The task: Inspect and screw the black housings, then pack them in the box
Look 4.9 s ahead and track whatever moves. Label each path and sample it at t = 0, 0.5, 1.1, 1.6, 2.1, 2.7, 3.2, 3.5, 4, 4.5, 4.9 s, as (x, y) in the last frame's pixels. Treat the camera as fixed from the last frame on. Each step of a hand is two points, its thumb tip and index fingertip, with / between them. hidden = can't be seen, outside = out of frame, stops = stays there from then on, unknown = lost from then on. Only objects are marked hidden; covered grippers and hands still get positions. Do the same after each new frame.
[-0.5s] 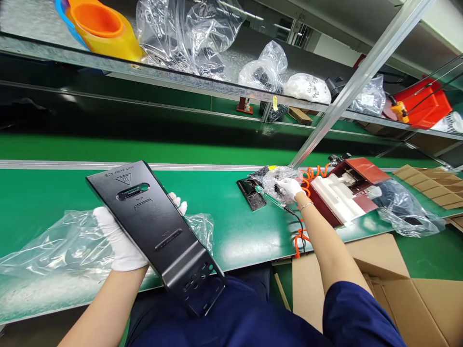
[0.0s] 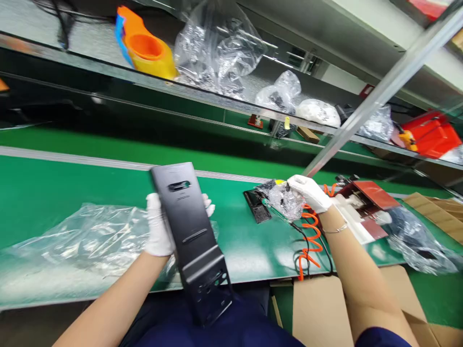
long black plastic housing: (193, 241) (211, 247) (206, 245) (206, 247) (204, 247) (206, 249) (204, 251) (203, 252) (205, 252) (201, 254) (209, 241)
small black slider insert: hidden (202, 180) (198, 185) (189, 190) (187, 189) (192, 190) (189, 191) (186, 193) (188, 195) (183, 198) (191, 183)
left hand: (153, 192)/(197, 188) (192, 189)/(222, 193) (180, 191)/(207, 190) (171, 200)/(203, 194) (170, 196)/(207, 194) (171, 200)/(199, 193) (171, 199)/(199, 193) (171, 200)/(201, 195) (170, 203)/(202, 197) (164, 208)/(194, 199) (163, 193)/(211, 188)
right hand: (285, 180)/(287, 188) (202, 185)/(208, 187) (197, 180)/(209, 186) (203, 179)/(210, 173) (172, 191)/(188, 189) (183, 188)/(189, 183) (180, 184)/(188, 176) (169, 193)/(184, 188) (179, 183)/(186, 187) (174, 187)/(185, 180) (245, 290)/(237, 264)

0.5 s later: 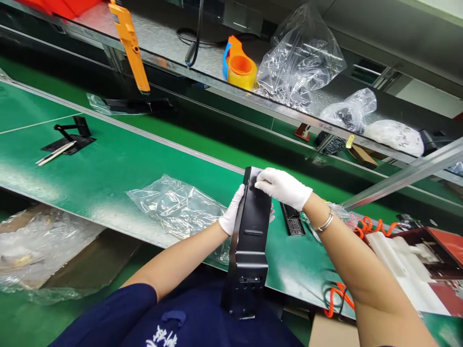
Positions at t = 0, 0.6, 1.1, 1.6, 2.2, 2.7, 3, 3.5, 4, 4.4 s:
small black slider insert: (256, 180) (249, 183) (240, 186) (241, 184) (244, 187) (243, 187) (241, 188) (242, 190) (238, 192) (248, 180)
left hand: (244, 186)/(269, 197) (233, 185)/(256, 190) (223, 190)/(250, 193) (226, 187)/(255, 194) (227, 190)/(249, 191) (227, 190)/(250, 191) (227, 190)/(251, 193) (226, 193)/(251, 195) (222, 196)/(244, 195) (234, 184)/(267, 189)
right hand: (256, 185)/(259, 188) (251, 179)/(257, 187) (254, 179)/(258, 176) (233, 184)/(239, 185) (240, 184)/(241, 180) (240, 179)/(242, 174) (233, 184)/(238, 183) (243, 179)/(239, 183) (241, 181)/(241, 177) (275, 296)/(267, 268)

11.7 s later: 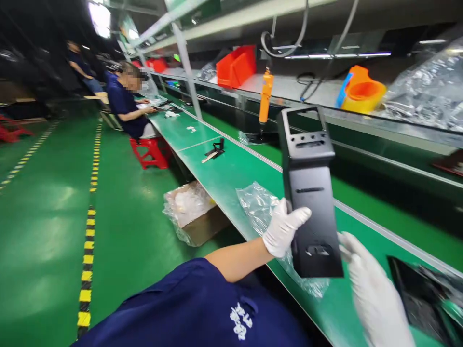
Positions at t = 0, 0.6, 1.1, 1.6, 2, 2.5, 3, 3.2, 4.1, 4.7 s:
long black plastic housing: (311, 191) (310, 179) (306, 176) (310, 170) (317, 177) (321, 180) (314, 175) (312, 170) (328, 202) (345, 239)
left hand: (313, 205)/(305, 200) (319, 217)/(307, 200) (310, 203)/(302, 192) (319, 209)/(308, 203) (325, 212)/(317, 199) (319, 202)/(315, 198) (321, 203)/(311, 199) (324, 204)/(310, 194) (316, 193)/(332, 208) (330, 220)/(345, 236)
right hand: (350, 252)/(343, 234) (322, 242)/(324, 224) (347, 262)/(348, 254) (310, 246)/(335, 247) (325, 243)/(338, 231) (354, 258)/(331, 238) (321, 246)/(335, 240) (312, 241)/(328, 240) (328, 272)/(314, 266) (370, 234)/(371, 222)

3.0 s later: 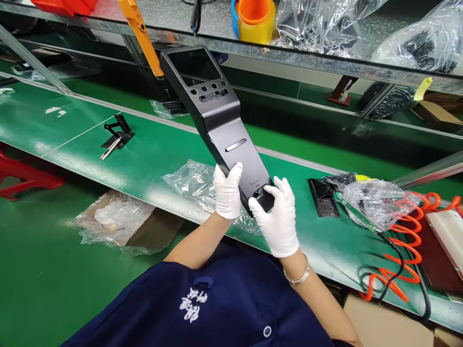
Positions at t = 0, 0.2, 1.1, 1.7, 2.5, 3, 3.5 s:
long black plastic housing: (226, 133) (223, 127) (253, 157) (271, 185) (252, 212) (253, 204) (254, 218)
left hand: (240, 161)/(233, 160) (242, 162)/(230, 156) (242, 151)/(259, 162) (259, 174)/(275, 182) unknown
right hand: (252, 201)/(264, 189) (245, 200)/(260, 192) (262, 219)/(256, 217) (280, 175)/(286, 163) (237, 171)/(244, 142) (281, 160)/(286, 141) (231, 172)/(234, 149)

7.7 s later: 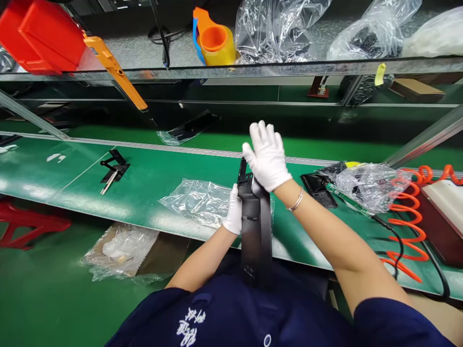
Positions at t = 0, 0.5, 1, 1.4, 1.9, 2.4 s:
long black plastic housing: (255, 214) (239, 197) (251, 205) (250, 209) (251, 207) (254, 200)
left hand: (234, 182)/(251, 178) (213, 171)/(227, 165) (228, 170)/(248, 169) (230, 176)/(251, 173) (232, 176)/(249, 174) (233, 167)/(252, 168)
right hand: (243, 153)/(249, 133) (251, 217)/(252, 195) (239, 192)/(245, 184) (244, 191)/(260, 197) (256, 177)/(260, 192) (252, 198)/(263, 179)

